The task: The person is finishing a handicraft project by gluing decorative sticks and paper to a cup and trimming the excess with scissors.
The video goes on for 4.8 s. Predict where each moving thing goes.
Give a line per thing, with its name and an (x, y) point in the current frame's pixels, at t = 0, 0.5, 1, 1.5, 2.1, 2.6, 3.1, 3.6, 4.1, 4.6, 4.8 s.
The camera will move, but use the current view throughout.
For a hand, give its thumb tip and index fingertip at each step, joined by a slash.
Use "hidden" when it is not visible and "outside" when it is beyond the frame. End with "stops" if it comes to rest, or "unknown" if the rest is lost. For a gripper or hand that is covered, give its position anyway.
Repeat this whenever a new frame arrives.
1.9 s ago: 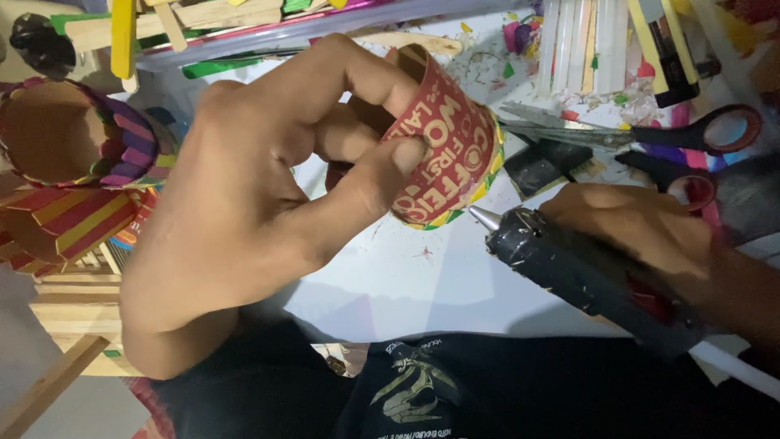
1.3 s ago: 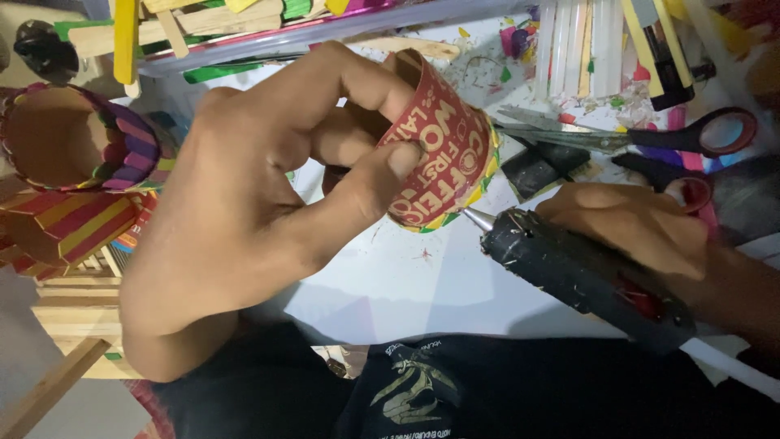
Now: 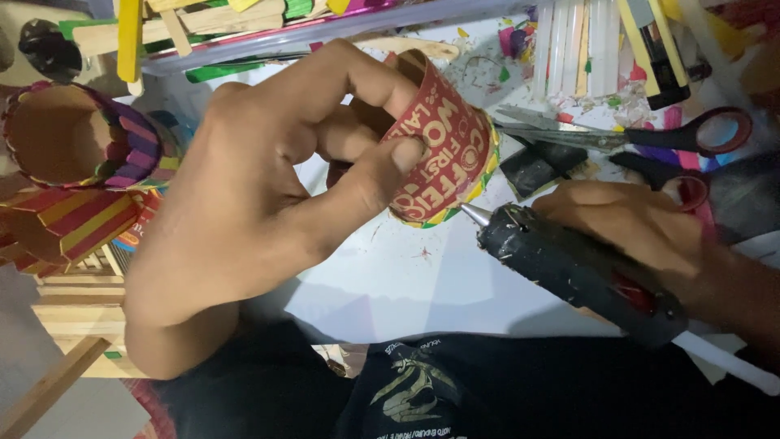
red printed paper coffee cup: (439, 143) (438, 143) (404, 111) (354, 88) (393, 83) (373, 127) (399, 182) (411, 195) (429, 202) (435, 206) (437, 206)
black hot glue gun: (580, 273) (578, 272) (516, 268) (457, 256) (469, 260) stops
left hand: (411, 151)/(406, 126) (409, 154)/(404, 125) (391, 139)/(381, 111) (394, 126)/(380, 84) (333, 88)/(323, 62) (375, 159)/(346, 71) (405, 174)/(396, 94) (423, 192)/(428, 118) (435, 199)/(451, 133) (439, 209)/(456, 136) (442, 207)/(459, 140)
right hand: (550, 290)/(519, 227) (548, 290)/(523, 223) (511, 275)/(507, 217) (504, 262)/(472, 230) (516, 111)/(494, 128) (493, 126)/(501, 134) (530, 226)/(509, 216) (536, 244)/(500, 236) (475, 240)/(480, 240) (506, 267)/(484, 238) (487, 254)/(487, 235)

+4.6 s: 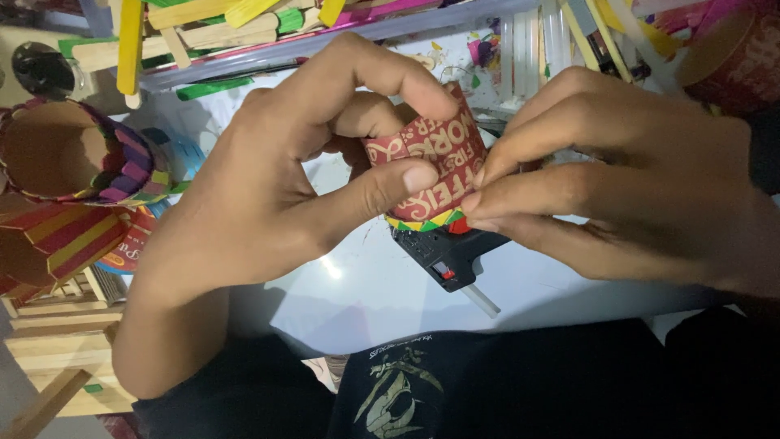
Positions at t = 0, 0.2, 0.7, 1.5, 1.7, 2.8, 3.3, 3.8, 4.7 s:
red printed paper coffee cup: (427, 159) (428, 157) (433, 156) (328, 126) (324, 125) (381, 114) (385, 149) stops
small yellow stick piece: hidden hidden hidden hidden hidden (505, 136) (504, 192) (506, 171) (483, 151)
left hand: (428, 174)/(438, 109) (431, 171)/(441, 112) (433, 174)/(438, 109) (324, 153)/(299, 109) (324, 161)/(300, 110) (388, 156)/(397, 123) (502, 231)/(482, 181) (487, 181)/(477, 179) (462, 145)/(453, 168)
right hand: (490, 239)/(469, 206) (472, 225)/(471, 203) (468, 226)/(470, 204) (523, 116)/(525, 101) (500, 105)/(495, 96) (516, 141)/(505, 127) (529, 219)/(516, 191) (549, 194)/(531, 140) (628, 119)/(627, 66)

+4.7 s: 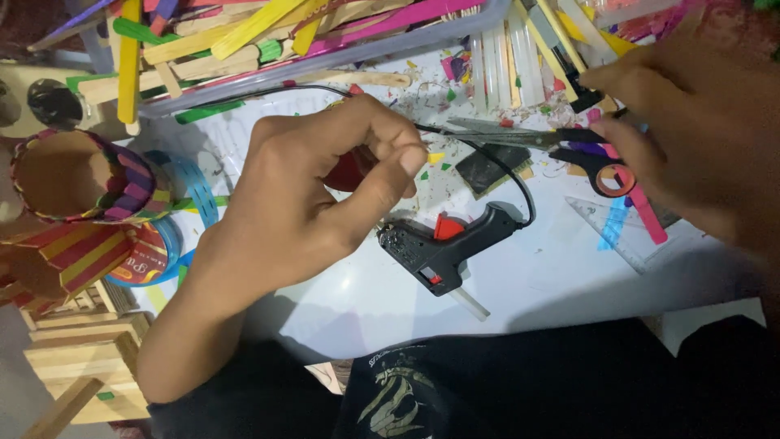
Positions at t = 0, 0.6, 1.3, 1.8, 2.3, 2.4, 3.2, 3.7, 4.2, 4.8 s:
black and red scissors: (555, 140) (555, 140) (557, 147) (583, 188) (489, 180) (489, 173) (582, 137) (568, 146) (549, 113) (602, 85)
small yellow stick piece: (434, 157) (491, 138) (467, 152) (413, 135) (445, 134) hidden hidden hidden hidden hidden
yellow craft stick with cut end: (310, 24) (310, 24) (310, 24) (310, 24) (310, 24) (310, 24) (310, 24) outside hidden hidden
left hand: (413, 153)/(409, 174) (472, 135)/(461, 155) (443, 149)/(437, 160) (387, 133)/(381, 147) (421, 137)/(408, 148) (421, 135)/(413, 145) outside/(169, 79) (323, 25)/(305, 20) (209, 26)/outside outside
right hand: (594, 122)/(588, 72) (579, 86)/(594, 36) (634, 180)/(601, 142) (600, 284)/(563, 143) (526, 288)/(508, 175) (526, 282)/(507, 171) (612, 247)/(590, 133) (603, 246)/(593, 90) (603, 217)/(541, 54) (639, 203)/outside

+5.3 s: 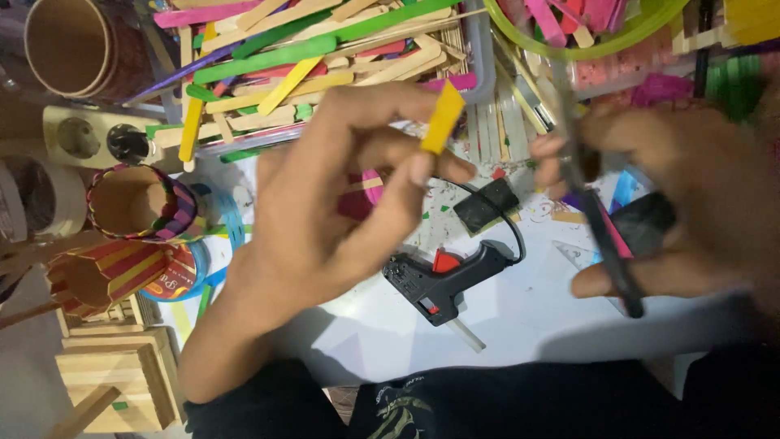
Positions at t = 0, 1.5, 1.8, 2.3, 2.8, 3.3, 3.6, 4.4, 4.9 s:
red printed paper coffee cup: (363, 191) (363, 191) (363, 191) (370, 176) (393, 166) (405, 164) (425, 172) (444, 189) (444, 189)
black and red scissors: (575, 165) (529, 171) (512, 174) (530, 174) (545, 176) (542, 171) (538, 176) (520, 186) (511, 185)
yellow craft stick with cut end: (436, 132) (470, 158) (483, 192) (489, 189) (506, 185) (505, 188) (501, 191) (457, 191) (453, 190)
left hand: (425, 164)/(433, 121) (468, 180)/(463, 135) (466, 197)/(463, 168) (379, 191)/(359, 192) (366, 168)/(361, 163) (390, 166)/(391, 155) (422, 185)/(417, 163) (463, 187)/(465, 166) (460, 191)/(461, 164)
right hand: (591, 302)/(550, 161) (552, 289)/(522, 152) (535, 282)/(514, 161) (551, 290)/(519, 166) (568, 286)/(518, 154) (571, 295)/(538, 188) (562, 295)/(517, 167) (545, 302)/(510, 191) (539, 295)/(507, 184)

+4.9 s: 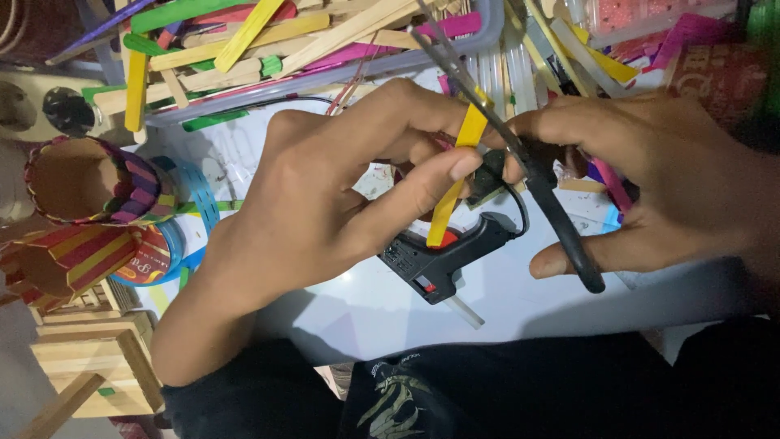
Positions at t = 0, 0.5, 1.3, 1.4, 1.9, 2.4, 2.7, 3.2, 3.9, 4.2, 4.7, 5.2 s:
black and red scissors: (518, 152) (521, 156) (521, 163) (521, 161) (516, 160) (517, 158) (516, 157) (512, 152) (487, 180) (488, 171) (501, 166) (504, 154)
yellow craft stick with cut end: (457, 168) (454, 171) (459, 191) (458, 189) (457, 191) (457, 198) (455, 200) (455, 202) (379, 119) stops
left hand: (466, 169)/(467, 133) (465, 170)/(466, 139) (473, 190)/(473, 155) (472, 189)/(472, 152) (469, 190)/(474, 154) (470, 189)/(475, 153) (468, 192)/(472, 154) (463, 198)/(468, 156) (382, 154)/(366, 92) (444, 201)/(434, 166) (436, 203)/(448, 184) (432, 154)/(438, 160)
right hand: (546, 276)/(514, 151) (549, 269)/(517, 134) (548, 279)/(522, 91) (546, 281)/(516, 101) (539, 274)/(515, 114) (531, 258)/(513, 110) (527, 255)/(513, 109) (525, 246)/(506, 114) (522, 164)/(466, 186) (530, 144)/(446, 188) (548, 140)/(451, 187) (528, 148)/(460, 169)

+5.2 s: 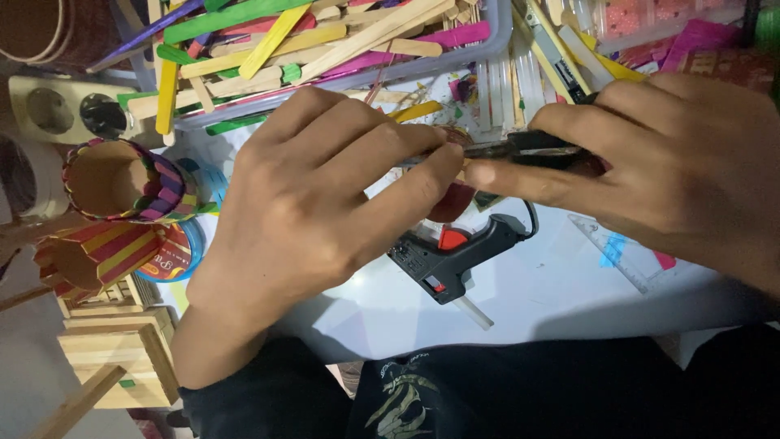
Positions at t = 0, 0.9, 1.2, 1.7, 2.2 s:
black and red scissors: (512, 148) (572, 115) (552, 125) stops
small yellow stick piece: hidden (454, 126) (499, 175) (514, 191) (517, 170)
left hand: (443, 147)/(448, 152) (435, 135)/(438, 131) (479, 173)/(481, 178) (506, 199)/(508, 197) (459, 201)/(429, 193)
right hand: (537, 146)/(470, 165) (634, 146)/(608, 127) (580, 205)/(566, 145) (533, 195)/(523, 182) (538, 155)/(571, 181)

